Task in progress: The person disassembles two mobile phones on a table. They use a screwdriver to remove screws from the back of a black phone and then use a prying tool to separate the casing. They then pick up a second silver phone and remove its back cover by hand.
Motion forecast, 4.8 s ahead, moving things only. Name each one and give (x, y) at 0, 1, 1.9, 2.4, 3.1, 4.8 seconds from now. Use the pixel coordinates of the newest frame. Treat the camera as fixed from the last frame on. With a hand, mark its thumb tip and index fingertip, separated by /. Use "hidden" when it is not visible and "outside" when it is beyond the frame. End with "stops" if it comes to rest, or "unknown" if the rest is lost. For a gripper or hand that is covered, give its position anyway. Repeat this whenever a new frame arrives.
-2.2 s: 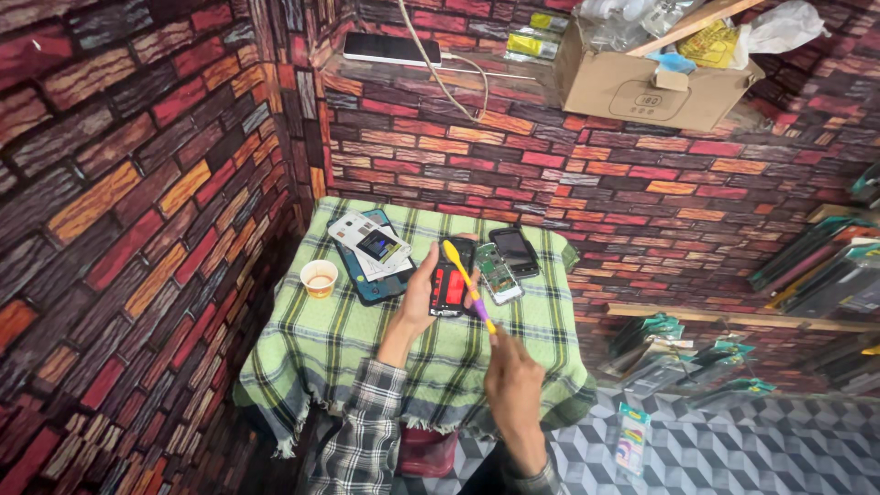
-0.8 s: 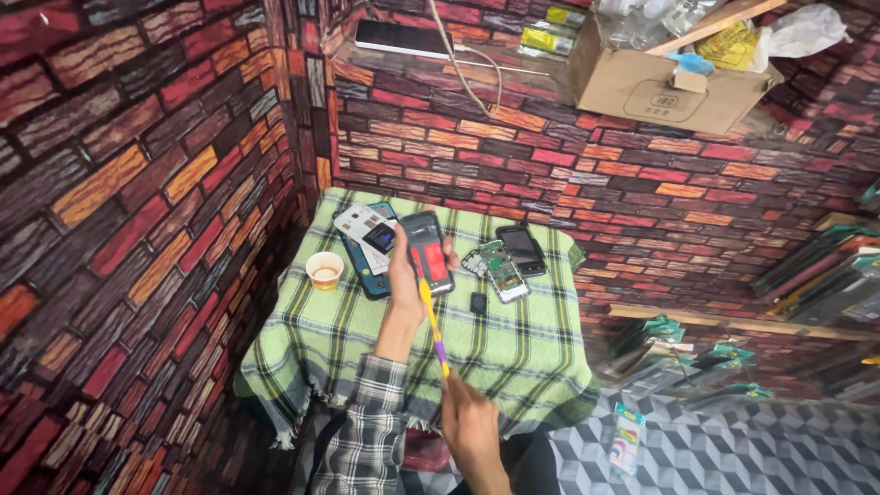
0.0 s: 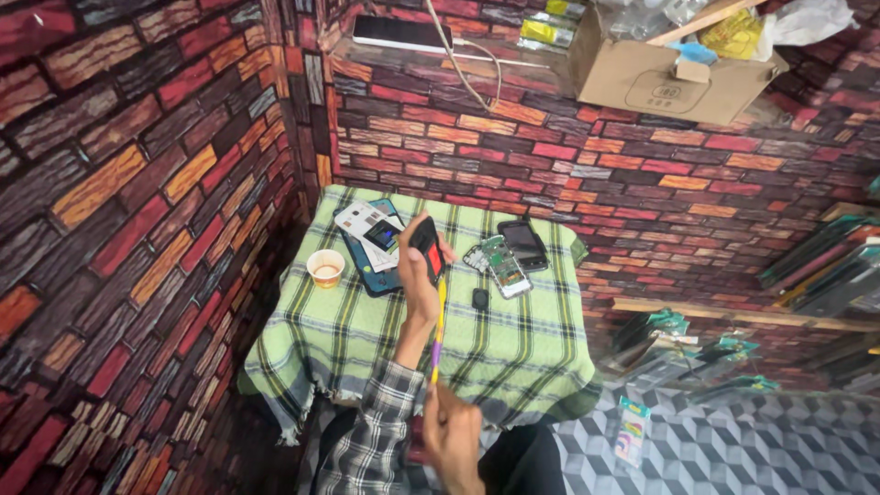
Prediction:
yellow and purple toothbrush: (437, 338) (456, 321) (571, 280) (547, 278) (541, 263) (545, 281)
black phone housing with red label: (428, 252) (460, 277) (452, 268) (451, 258) (453, 261) (442, 262)
left hand: (410, 251)/(427, 217) (444, 243)/(478, 242) (468, 251)/(462, 246) (447, 240)/(439, 225) (465, 253)/(464, 250) unknown
right hand: (432, 387)/(427, 389) (458, 377)/(459, 369) (582, 326)/(584, 334) (551, 305)/(561, 296) (505, 283)/(524, 262) (480, 307)/(488, 284)

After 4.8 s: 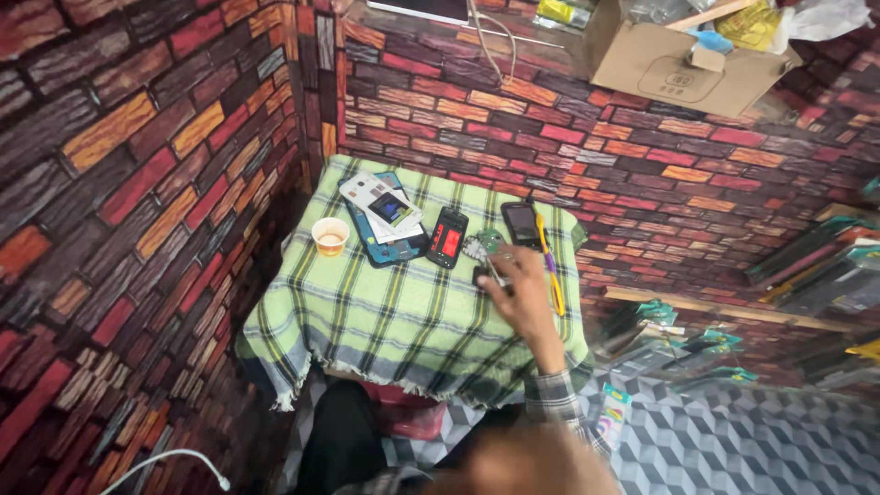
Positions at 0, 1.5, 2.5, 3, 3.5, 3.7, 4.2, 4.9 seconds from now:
green phone circuit board: (495, 252) (495, 252) (495, 252) (495, 252) (515, 250) (518, 255) (525, 267) (516, 270)
right hand: (482, 283)/(491, 260) (455, 230)/(454, 226) (483, 226)/(466, 213) (482, 234)/(479, 221) (498, 278)/(507, 259) (506, 284)/(509, 265) (509, 293)/(514, 272) (509, 293)/(517, 264)

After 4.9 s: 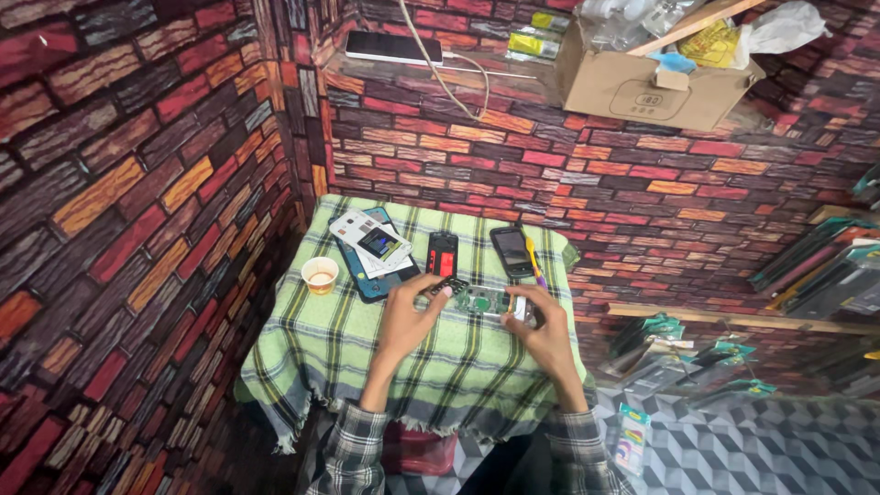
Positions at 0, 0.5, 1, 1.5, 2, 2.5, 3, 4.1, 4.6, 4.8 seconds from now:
green phone circuit board: (491, 304) (485, 313) (483, 319) (476, 318) (471, 318) (489, 309) (502, 312) (537, 280) (514, 259) (502, 257)
rubber phone keypad: (450, 287) (448, 295) (452, 299) (411, 287) stops
left hand: (448, 292)/(444, 282) (450, 298)/(447, 287) (454, 302)/(450, 294) (427, 278)/(423, 275) (440, 294)/(440, 285) (457, 310)/(460, 273) (455, 304)/(456, 277) (442, 221)/(509, 226) (448, 217)/(501, 212) (462, 222)/(506, 220)
right hand: (502, 321)/(508, 292) (488, 328)/(494, 294) (483, 329)/(490, 304) (480, 328)/(488, 308) (481, 323)/(489, 301) (500, 299)/(490, 286) (487, 300)/(489, 284) (505, 291)/(495, 272) (504, 271)/(496, 260) (499, 273)/(493, 261)

